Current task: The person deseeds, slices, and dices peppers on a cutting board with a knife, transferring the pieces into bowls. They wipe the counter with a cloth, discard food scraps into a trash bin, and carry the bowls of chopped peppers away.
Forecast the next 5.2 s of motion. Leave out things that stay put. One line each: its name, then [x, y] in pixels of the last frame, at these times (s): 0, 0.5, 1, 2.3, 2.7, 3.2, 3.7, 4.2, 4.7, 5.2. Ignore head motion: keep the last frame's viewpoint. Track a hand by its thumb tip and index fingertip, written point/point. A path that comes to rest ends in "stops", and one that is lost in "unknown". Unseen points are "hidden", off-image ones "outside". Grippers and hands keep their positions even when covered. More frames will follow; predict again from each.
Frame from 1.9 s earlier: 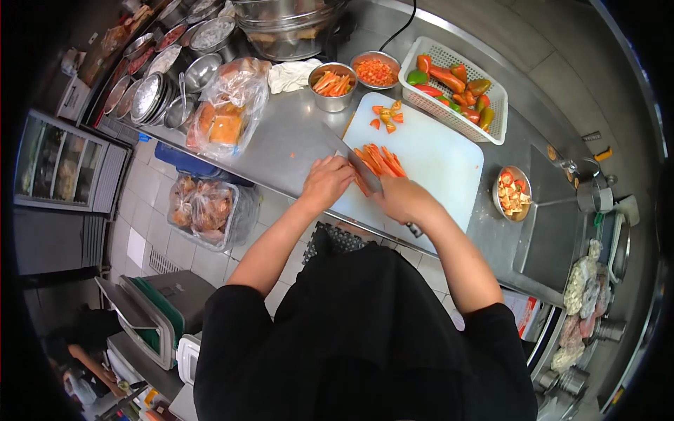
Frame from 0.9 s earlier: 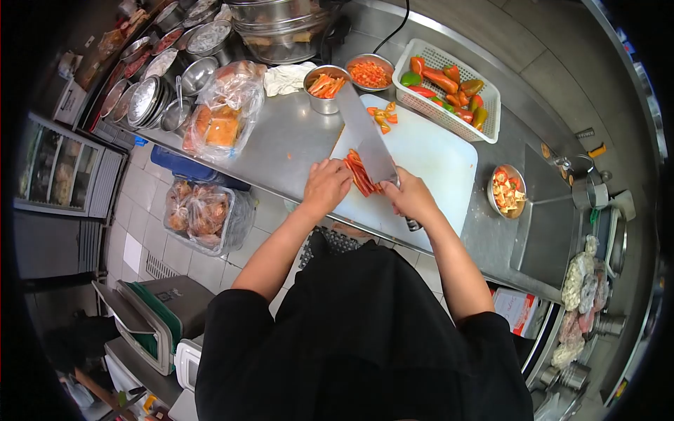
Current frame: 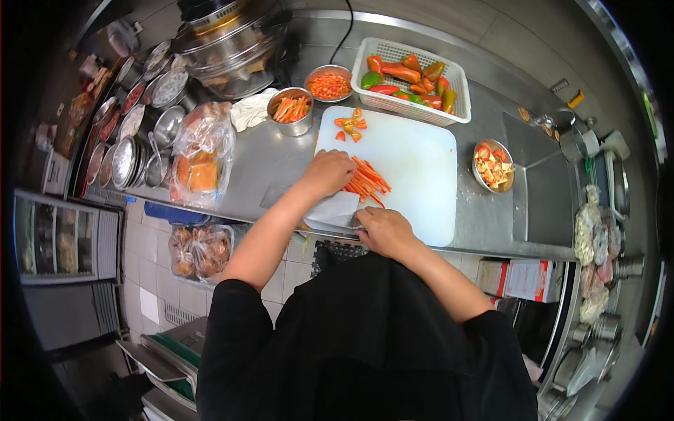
steel cleaver: [329, 210] [429, 259] [441, 224] [415, 198] [411, 198] [415, 192] [404, 191] [404, 180] [402, 181] [392, 180]
bunch of cut red pepper: [365, 180] [367, 187] [381, 179] [378, 186] [382, 185] [388, 187] [387, 190] [388, 190] [386, 190] [387, 183]
left hand: [350, 172]/[349, 170] [361, 209]/[384, 170] [389, 197]/[382, 163] [373, 178]/[369, 164] [381, 170]/[374, 158] [382, 176]/[380, 172] [382, 177]/[380, 173] [379, 176]/[378, 174] [378, 178]/[376, 174] [374, 174]/[372, 173]
right hand: [361, 230]/[364, 220] [441, 298]/[450, 286] [440, 261]/[440, 258] [419, 228]/[422, 224] [417, 232]/[421, 227] [429, 226]/[435, 219] [423, 224]/[428, 219] [424, 211]/[429, 206] [421, 210]/[427, 204] [405, 207]/[411, 202]

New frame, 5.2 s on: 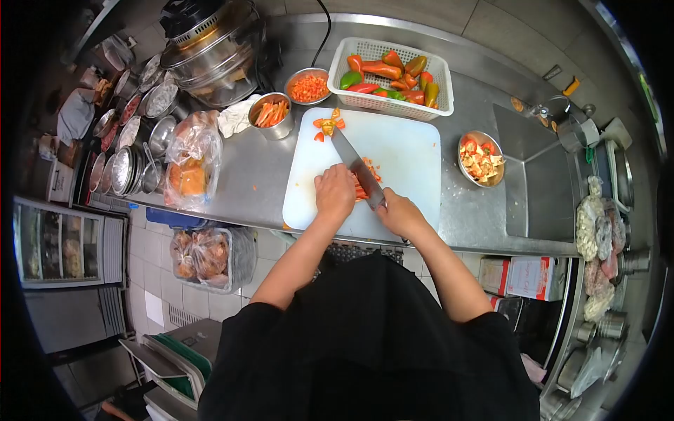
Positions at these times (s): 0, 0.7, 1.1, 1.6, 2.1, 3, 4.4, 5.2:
steel cleaver: [365, 178] [360, 177] [358, 180] [363, 192] [359, 184] [348, 187] [339, 182] [333, 178]
left hand: [349, 173]/[347, 171] [348, 177]/[346, 175] [348, 177]/[345, 174] [342, 177]/[340, 175] [342, 180]/[339, 176] [338, 181]/[336, 176] [330, 185]/[327, 182] [320, 189]/[318, 188]
right hand: [379, 204]/[387, 199] [377, 202]/[384, 196] [371, 209]/[378, 203] [382, 225]/[389, 220] [376, 212]/[385, 206] [361, 217]/[369, 212] [354, 209]/[360, 203] [348, 203]/[356, 197]

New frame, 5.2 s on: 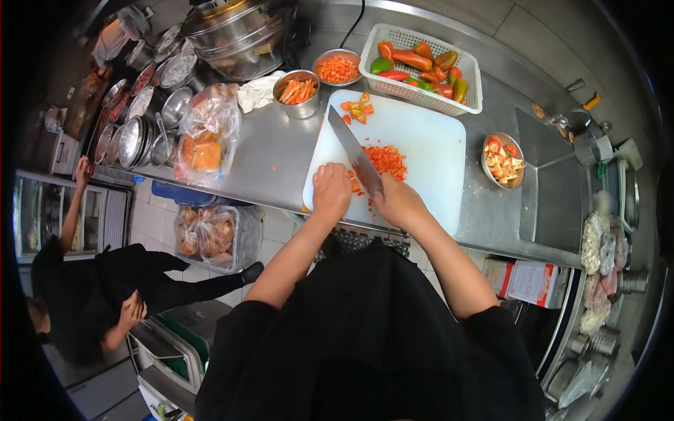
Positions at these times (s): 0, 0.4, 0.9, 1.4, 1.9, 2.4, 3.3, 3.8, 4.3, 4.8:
steel cleaver: [362, 163] [354, 162] [350, 172] [360, 168] [393, 180] [443, 214] [453, 203] [414, 213] [402, 204] [378, 93]
bunch of cut red pepper: [383, 164] [383, 164] [383, 164] [383, 164] [400, 161] [388, 172] [392, 170] [391, 162] [384, 148] [347, 51]
left hand: [346, 173]/[344, 172] [347, 176]/[345, 176] [343, 186]/[341, 184] [351, 192]/[351, 189] [399, 161]/[393, 141] [373, 145]/[352, 126] [404, 187]/[386, 142] [408, 168]/[400, 154] [394, 148]/[390, 136] [346, 49]/[344, 46]
right hand: [376, 190]/[384, 185] [368, 184]/[373, 178] [366, 193]/[372, 187] [375, 192]/[380, 181] [413, 210]/[414, 197] [465, 250]/[467, 237] [458, 232]/[457, 232] [420, 234]/[420, 233] [410, 228]/[407, 221] [383, 112]/[385, 113]

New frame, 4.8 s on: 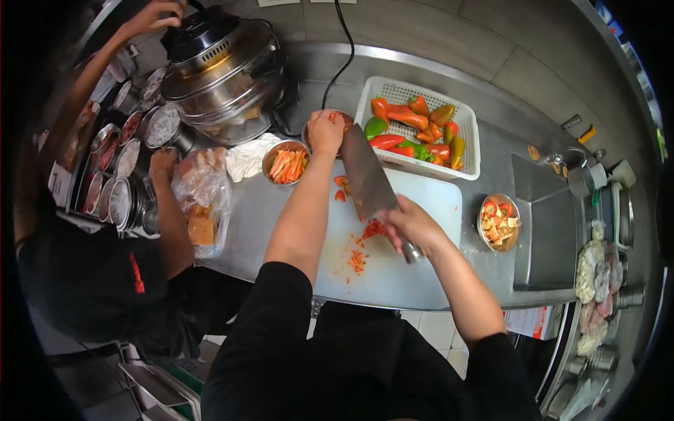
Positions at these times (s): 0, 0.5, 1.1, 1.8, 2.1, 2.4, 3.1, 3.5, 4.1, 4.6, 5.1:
steel cleaver: [375, 187] [439, 257] [383, 259] [386, 270] [441, 272] [402, 270] [371, 225] [365, 152] [361, 120] [380, 178] [435, 259]
bunch of cut red pepper: [339, 124] [370, 239] [360, 266] [359, 261] [367, 257] [377, 257] hidden hidden hidden hidden hidden
left hand: [338, 114]/[335, 110] [352, 153]/[350, 146] [324, 248]/[320, 231] [366, 283]/[337, 250] [383, 258]/[361, 234] [364, 246]/[356, 233] [364, 189]/[354, 171] [334, 110]/[331, 108] [327, 109]/[315, 99] [331, 99]/[318, 90] [317, 116]/[322, 111]
right hand: [380, 210]/[382, 209] [451, 293]/[456, 288] [419, 286]/[421, 278] [418, 301]/[423, 293] [449, 304]/[448, 302] [414, 303]/[411, 299] [376, 261]/[377, 260] [364, 176]/[370, 179] [353, 133]/[358, 138] [385, 206]/[386, 206] [432, 300]/[440, 302]

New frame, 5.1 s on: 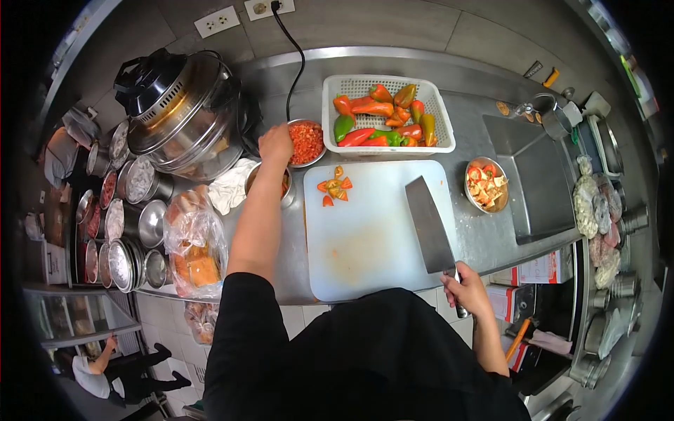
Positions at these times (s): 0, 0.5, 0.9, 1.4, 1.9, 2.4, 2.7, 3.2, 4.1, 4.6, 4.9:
steel cleaver: [434, 237] [419, 247] [396, 246] stops
white cloth: [230, 186] [230, 186] [230, 186] [230, 186] [230, 186] [230, 186] [230, 186] [230, 186] [244, 209] [299, 303] [380, 277]
left hand: [285, 131]/[288, 125] [293, 118]/[297, 102] [311, 122]/[307, 111] [357, 186]/[352, 171] [345, 188]/[342, 185] [347, 198]/[343, 194] [338, 247]/[338, 245] [325, 281]/[324, 280] [256, 215]/[244, 208] [298, 310]/[292, 300] [382, 283]/[372, 276]
right hand: [441, 276]/[449, 277] [443, 288]/[449, 279] [422, 273]/[426, 262] [438, 269]/[443, 259] [475, 254]/[476, 248] [497, 204]/[492, 209] [500, 208]/[495, 212] [494, 240]/[492, 244] [484, 264]/[481, 267] [504, 213]/[503, 214] [499, 198]/[497, 196]

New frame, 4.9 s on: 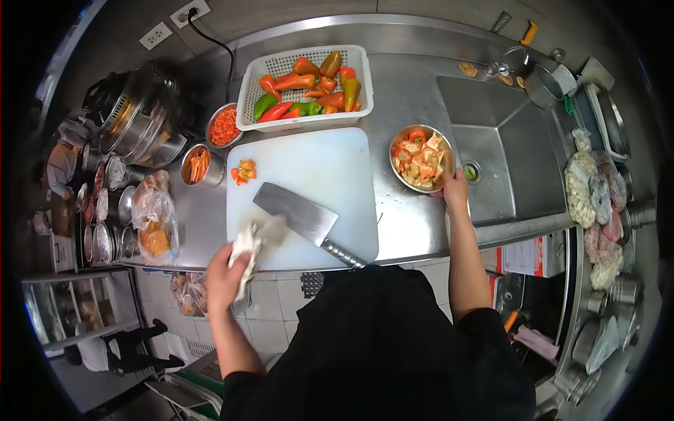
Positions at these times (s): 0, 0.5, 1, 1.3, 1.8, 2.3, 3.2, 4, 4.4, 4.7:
steel bowl of pepper scraps: [422, 159] [501, 208] [521, 203] [536, 202] [553, 201] [548, 201] [541, 205] [308, 335] [264, 390] [240, 402]
white cloth: [253, 247] [357, 144] [380, 148] [373, 174] [443, 164] [379, 191] [397, 76] [397, 76] [397, 76] hidden
left hand: [246, 252]/[244, 245] [367, 153]/[354, 138] [415, 149]/[409, 131] [413, 171]/[400, 155] [474, 165]/[476, 156] [427, 195]/[420, 184] [479, 92]/[460, 89] [332, 363]/[313, 363] [289, 394]/[283, 399] [261, 403]/[259, 409]
right hand: [443, 168]/[443, 166] [512, 221]/[511, 218] [533, 217]/[531, 215] [547, 210]/[545, 204] [562, 211]/[559, 206] [557, 209]/[555, 205] [552, 212]/[550, 209] [324, 312]/[326, 306] [245, 339]/[252, 337] [210, 340]/[215, 338]

